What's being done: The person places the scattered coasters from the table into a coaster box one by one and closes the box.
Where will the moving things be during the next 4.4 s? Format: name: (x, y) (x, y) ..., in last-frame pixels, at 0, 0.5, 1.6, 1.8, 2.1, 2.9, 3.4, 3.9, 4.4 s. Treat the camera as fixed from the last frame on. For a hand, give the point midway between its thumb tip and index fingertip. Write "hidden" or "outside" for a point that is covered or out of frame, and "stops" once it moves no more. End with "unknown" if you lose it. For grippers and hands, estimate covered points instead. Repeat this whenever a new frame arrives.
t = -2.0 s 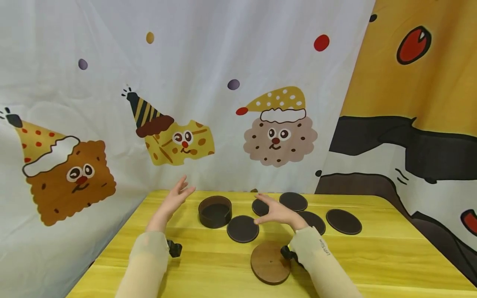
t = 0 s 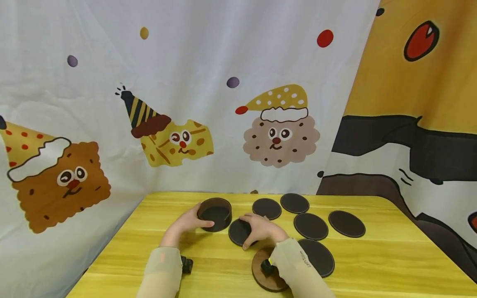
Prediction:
round dark brown coaster box: (215, 214) (215, 216) (216, 220) (216, 219) (215, 221) (216, 225) (216, 226) (216, 225) (216, 220)
dark round coaster: (242, 233) (246, 224) (248, 209) (242, 207) (232, 207) (215, 213) (212, 216) (212, 217) (216, 221)
right hand: (241, 233) (245, 225) (245, 210) (240, 208) (231, 208) (214, 214) (211, 217) (211, 216) (229, 205)

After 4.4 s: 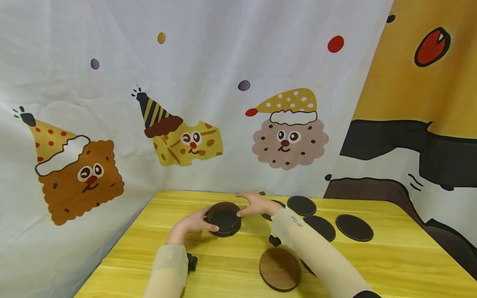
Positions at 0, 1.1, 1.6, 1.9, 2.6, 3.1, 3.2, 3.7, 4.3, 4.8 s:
dark round coaster: (274, 209) (274, 210) (273, 210) (273, 207) (271, 200) (266, 192) (265, 192) (253, 195) (237, 201) (228, 209)
right hand: (237, 205) (274, 212) (272, 211) (272, 208) (271, 201) (266, 193) (264, 192) (254, 196) (237, 203) (228, 211)

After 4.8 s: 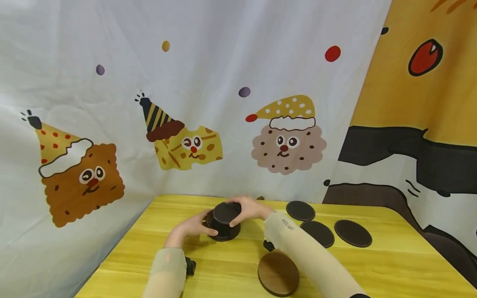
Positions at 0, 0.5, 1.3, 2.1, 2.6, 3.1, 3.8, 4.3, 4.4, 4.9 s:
dark round coaster: (227, 213) (222, 218) (221, 218) (224, 223) stops
dark round coaster: (300, 210) (300, 210) (300, 210) (300, 210) (300, 210) (300, 210) (300, 209) (299, 205) (299, 204) (292, 196)
right hand: (227, 214) (222, 219) (223, 220) (254, 201) (290, 194) (301, 203) (299, 211) (298, 206) (298, 204) (292, 197)

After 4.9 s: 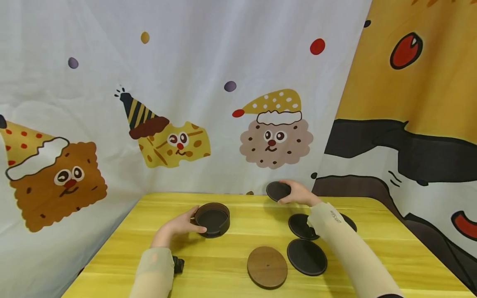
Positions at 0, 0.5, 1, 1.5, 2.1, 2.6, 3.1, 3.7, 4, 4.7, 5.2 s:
dark round coaster: (279, 191) (262, 192) (242, 192) (222, 199) (214, 211) (210, 215) (211, 216) (213, 219) stops
right hand: (280, 192) (263, 192) (242, 193) (223, 200) (213, 212) (210, 216) (213, 213) (267, 197) (311, 202) (336, 223) (336, 223)

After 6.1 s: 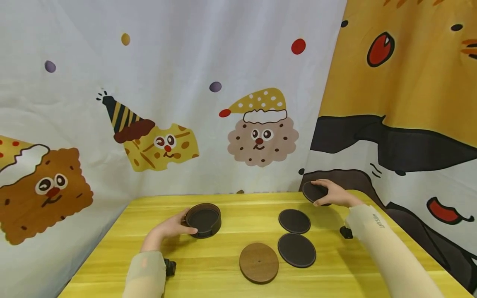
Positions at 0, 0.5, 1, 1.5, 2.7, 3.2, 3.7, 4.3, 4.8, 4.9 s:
dark round coaster: (317, 193) (294, 195) (259, 199) (231, 200) (203, 214) (200, 216) (204, 219) stops
right hand: (315, 194) (292, 196) (257, 201) (229, 202) (201, 216) (198, 217) (215, 207) (275, 200) (304, 220) (303, 222)

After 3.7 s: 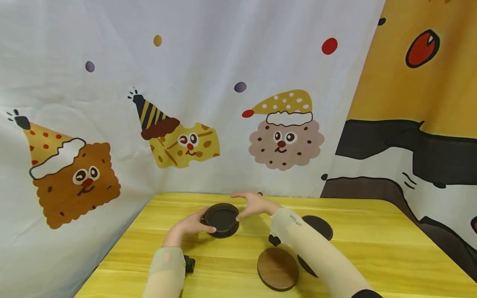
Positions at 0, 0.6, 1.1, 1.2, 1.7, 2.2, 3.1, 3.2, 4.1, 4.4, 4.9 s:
dark round coaster: (317, 228) (317, 228) (317, 228) (317, 228) (320, 227) (319, 227) (318, 218) (318, 216) (298, 199) (279, 202) (253, 202)
right hand: (234, 208) (296, 204) (327, 228) (325, 230) (320, 229) (318, 232) (316, 221) (316, 218) (296, 201) (278, 203) (253, 203)

